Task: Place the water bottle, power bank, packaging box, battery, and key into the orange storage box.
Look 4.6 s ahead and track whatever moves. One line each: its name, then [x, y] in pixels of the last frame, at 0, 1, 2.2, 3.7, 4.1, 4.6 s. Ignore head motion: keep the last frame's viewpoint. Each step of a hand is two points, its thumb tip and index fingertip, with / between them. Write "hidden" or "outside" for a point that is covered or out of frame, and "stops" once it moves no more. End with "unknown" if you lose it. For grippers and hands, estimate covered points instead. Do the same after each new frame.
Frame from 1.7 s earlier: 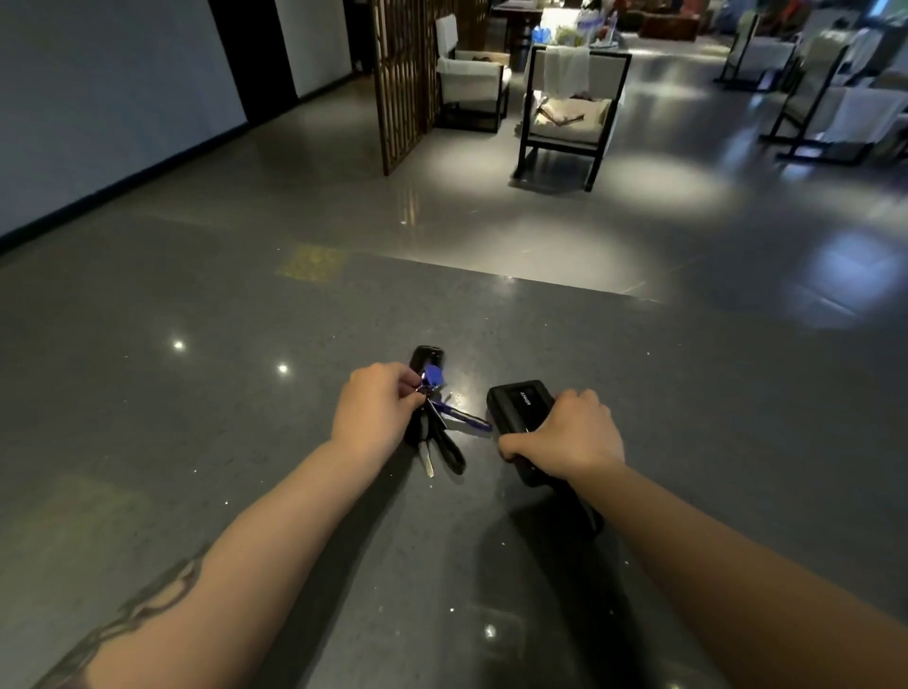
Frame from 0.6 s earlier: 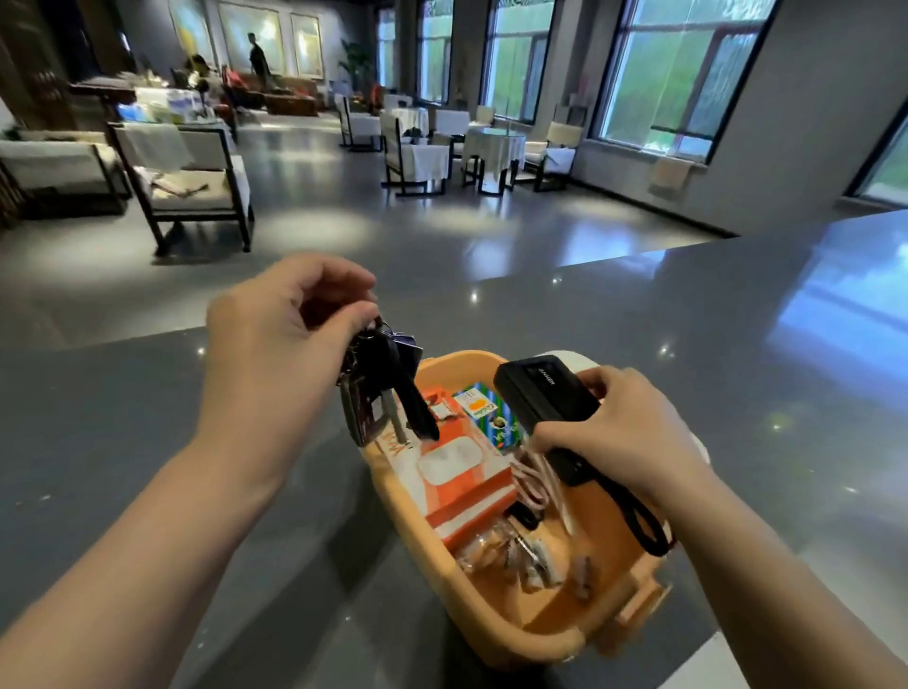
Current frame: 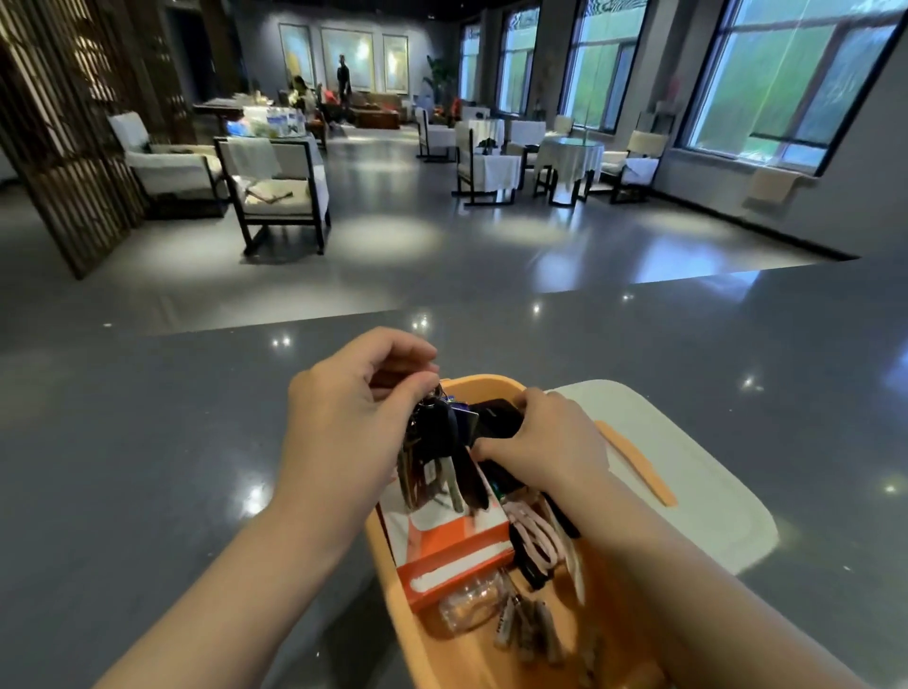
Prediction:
bunch of keys: [440, 448] [575, 497] [545, 631] stops
white battery: hidden hidden hidden outside outside [437, 541]
white battery: hidden hidden hidden outside outside [502, 592]
left hand: [440, 374]/[446, 352] [563, 436]/[556, 408] [270, 510]/[281, 493] outside outside [466, 606]/[444, 511]
right hand: [471, 442]/[510, 414] [594, 440]/[587, 434] [348, 539]/[351, 459] outside outside [502, 613]/[521, 526]

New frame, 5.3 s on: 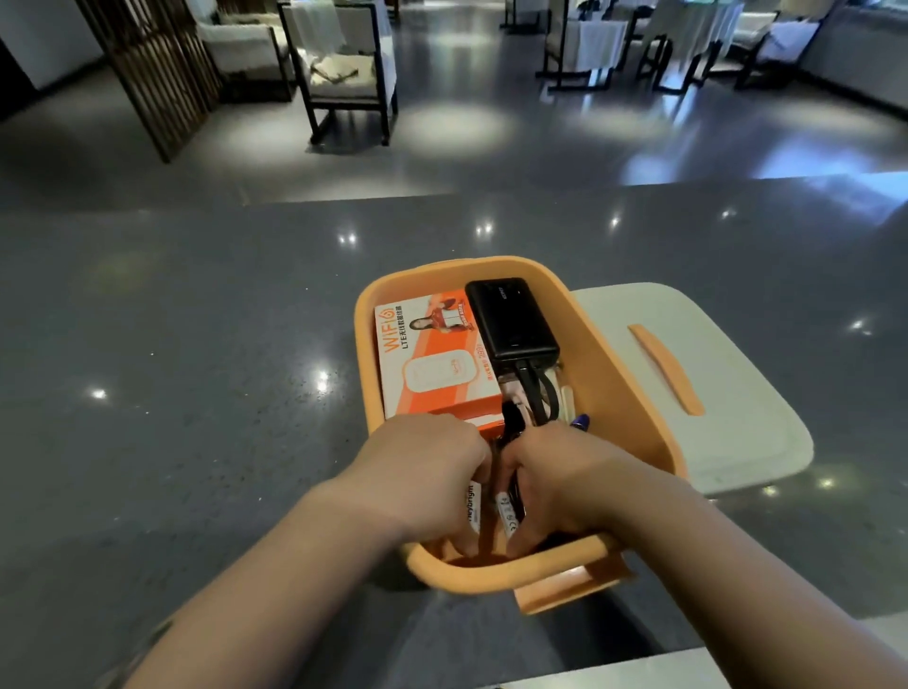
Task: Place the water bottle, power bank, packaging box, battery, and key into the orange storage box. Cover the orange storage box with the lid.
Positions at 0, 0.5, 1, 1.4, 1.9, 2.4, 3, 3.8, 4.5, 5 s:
white battery: [474, 507] [515, 410] [515, 410] [515, 410] [515, 410] [515, 410] [515, 410] [515, 410] hidden hidden
white battery: [506, 514] [557, 413] [557, 413] [557, 413] [557, 413] [557, 413] [557, 413] [557, 413] hidden hidden
orange storage box: [511, 426] [511, 426] [518, 423] [499, 405] [470, 370] [480, 372] [455, 481] stops
white lid with orange handle: [674, 376] [674, 376] [674, 376] [674, 376] [674, 376] [674, 376] [674, 376] [760, 273] [447, 342] [426, 344]
left hand: [488, 532]/[488, 481] [521, 521]/[509, 470] [476, 302]/[477, 263] [442, 317]/[418, 271] [420, 341]/[371, 286] [378, 315]/[333, 286] [501, 362]/[483, 298] [491, 336]/[470, 271] [399, 349]/[373, 272] [490, 345]/[473, 276]
right hand: [498, 544]/[489, 488] [503, 481]/[497, 451] [356, 573]/[420, 560] [464, 542]/[506, 537] [583, 370]/[606, 306] [557, 365]/[611, 283] [647, 302]/[632, 298] [753, 266]/[749, 238] [464, 329]/[439, 308] [546, 344]/[548, 307]

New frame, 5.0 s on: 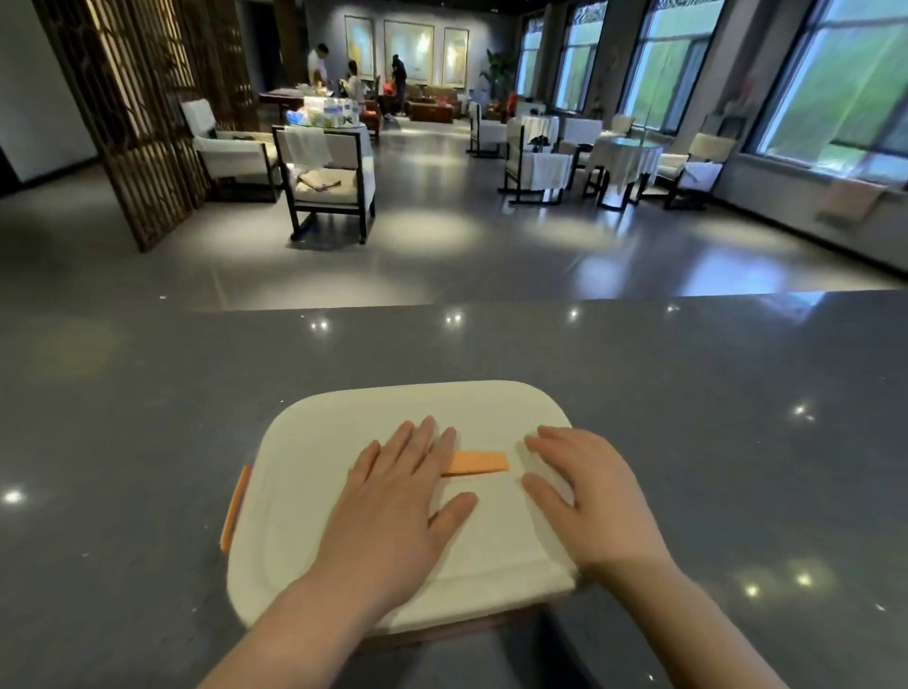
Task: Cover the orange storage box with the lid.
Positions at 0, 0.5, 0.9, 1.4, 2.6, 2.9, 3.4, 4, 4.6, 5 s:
orange storage box: [440, 629] [440, 629] [440, 629] [440, 629] [440, 629] [429, 625] [421, 644] outside outside outside
white lid with orange handle: [411, 497] [422, 501] [422, 501] [422, 501] [422, 501] [421, 503] [425, 520] outside outside outside
left hand: [472, 484]/[454, 410] [477, 492]/[469, 423] [473, 487]/[468, 425] [287, 507]/[268, 462] [285, 501]/[264, 460] [312, 474]/[291, 437] [306, 472]/[305, 440] [681, 544]/[686, 510] outside outside
right hand: [525, 475]/[525, 435] [538, 477]/[583, 441] [544, 470]/[565, 427] [308, 529]/[292, 478] [329, 508]/[316, 473] [527, 468]/[526, 439] [559, 478]/[562, 442] outside unknown

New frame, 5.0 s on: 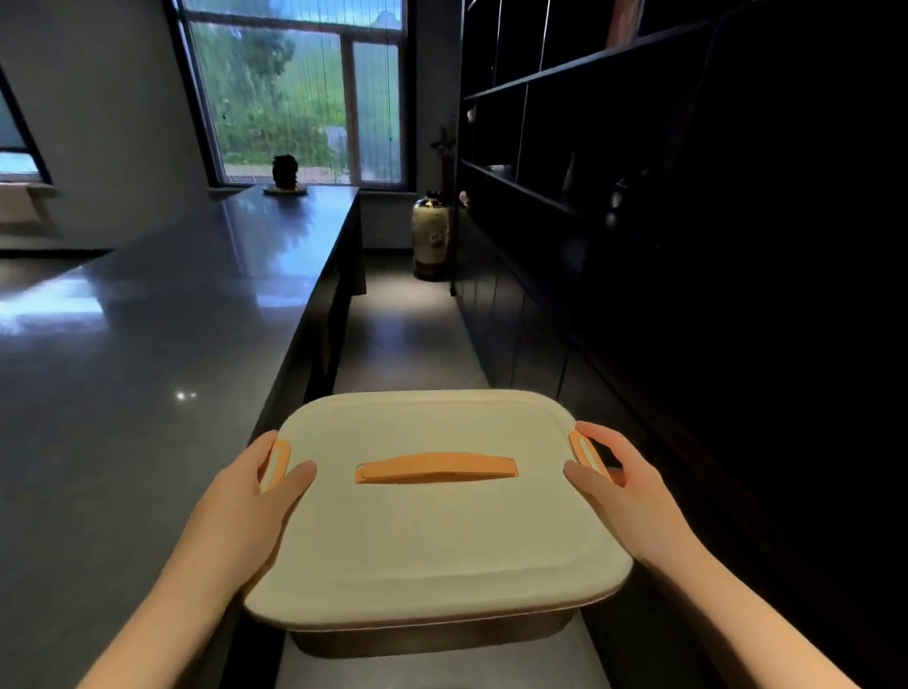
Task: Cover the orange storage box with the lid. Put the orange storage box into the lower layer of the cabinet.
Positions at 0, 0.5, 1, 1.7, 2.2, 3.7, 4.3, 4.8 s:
orange storage box: [440, 636] [461, 396] [438, 310] [446, 249] [456, 236] [487, 216] [485, 214] hidden
white lid with orange handle: [437, 497] [468, 331] [441, 270] [453, 225] [464, 219] [500, 210] [499, 207] hidden
left hand: [313, 454]/[310, 443] [407, 306]/[401, 302] [397, 258]/[390, 251] [425, 220]/[425, 216] [444, 215]/[440, 208] [493, 218]/[498, 222] [490, 219]/[496, 218] [451, 231]/[457, 232]
right hand: [561, 462]/[571, 421] [541, 326]/[550, 307] [490, 263]/[493, 249] [488, 227]/[492, 216] [494, 224]/[499, 218] [491, 221]/[501, 227] [486, 229]/[498, 225] [424, 235]/[429, 232]

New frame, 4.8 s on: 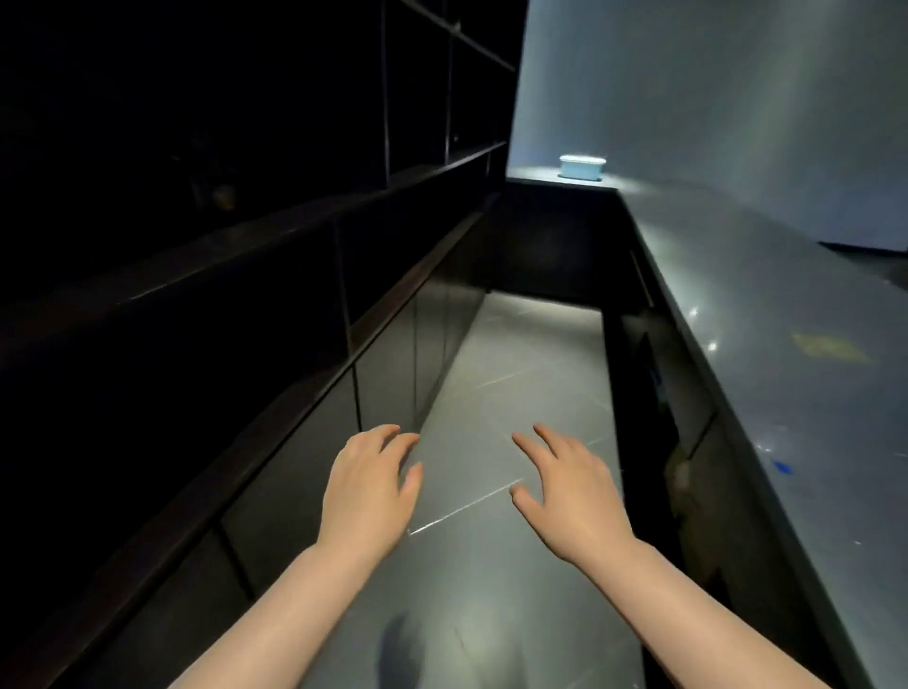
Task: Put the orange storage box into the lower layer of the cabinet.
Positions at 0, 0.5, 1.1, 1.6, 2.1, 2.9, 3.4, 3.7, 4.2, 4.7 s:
left hand: [418, 459]/[415, 430] [518, 296]/[515, 287] [553, 236]/[553, 230] [569, 209]/[566, 204] [571, 187]/[569, 183] [569, 172]/[567, 169] [563, 159]/[561, 156] [563, 154]/[562, 152] [561, 156]/[557, 155] [556, 158]/[553, 156]
right hand: [512, 479]/[512, 425] [571, 308]/[579, 287] [589, 247]/[593, 237] [595, 216]/[599, 209] [592, 194]/[596, 188] [588, 175]/[590, 171] [583, 163]/[586, 160] stops

